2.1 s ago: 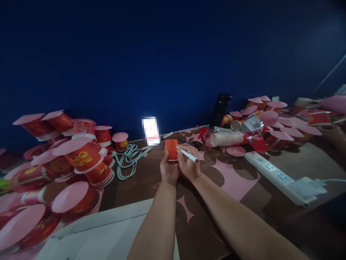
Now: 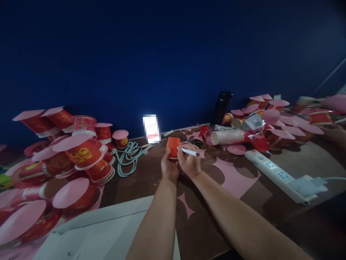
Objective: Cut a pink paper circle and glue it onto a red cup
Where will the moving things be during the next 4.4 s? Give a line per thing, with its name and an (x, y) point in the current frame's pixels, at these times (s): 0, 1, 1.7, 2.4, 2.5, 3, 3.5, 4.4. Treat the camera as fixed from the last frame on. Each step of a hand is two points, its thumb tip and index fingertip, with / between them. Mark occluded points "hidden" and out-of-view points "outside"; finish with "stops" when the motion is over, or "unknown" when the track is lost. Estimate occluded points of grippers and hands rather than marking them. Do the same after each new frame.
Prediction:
red paper cup: (173, 147) (173, 148) (174, 149) (182, 147) (185, 146) (186, 146) (180, 146) (173, 145)
white marker pen: (189, 152) (187, 153) (190, 149) (198, 148) (200, 148) (201, 148) (197, 148) (189, 152)
left hand: (170, 148)/(175, 146) (170, 148)/(175, 146) (167, 147)/(171, 145) (184, 148)/(184, 144) (193, 154)/(189, 146) (197, 157)/(194, 153) (189, 152)/(188, 148) (180, 149)/(181, 147)
right hand: (179, 149)/(179, 148) (178, 150)/(177, 148) (184, 143)/(182, 141) (192, 137)/(181, 141) (195, 137)/(183, 140) (197, 138)/(184, 140) (195, 138)/(186, 139) (180, 148)/(180, 147)

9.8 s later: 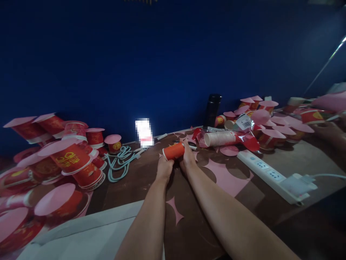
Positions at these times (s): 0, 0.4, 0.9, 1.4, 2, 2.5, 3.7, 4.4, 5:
red paper cup: (174, 151) (176, 152) (174, 151) (165, 149) (164, 150) (165, 150) (164, 150) (174, 150) (179, 147)
white marker pen: (192, 147) (194, 149) (191, 148) (188, 148) (181, 154) (180, 154) (185, 152) (182, 151) (185, 150)
left hand: (173, 162)/(173, 151) (182, 160)/(180, 151) (181, 158)/(176, 152) (172, 151)/(169, 147) (166, 151)/(165, 147) (169, 152)/(168, 149) (165, 157)/(163, 153) (171, 158)/(169, 152) (173, 157)/(172, 148)
right hand: (186, 139)/(180, 140) (190, 138)/(182, 141) (183, 138)/(180, 144) (182, 143)/(181, 141) (175, 150)/(172, 143) (174, 151)/(171, 145) (180, 149)/(179, 142) (171, 152)/(180, 139) (175, 149)/(183, 139)

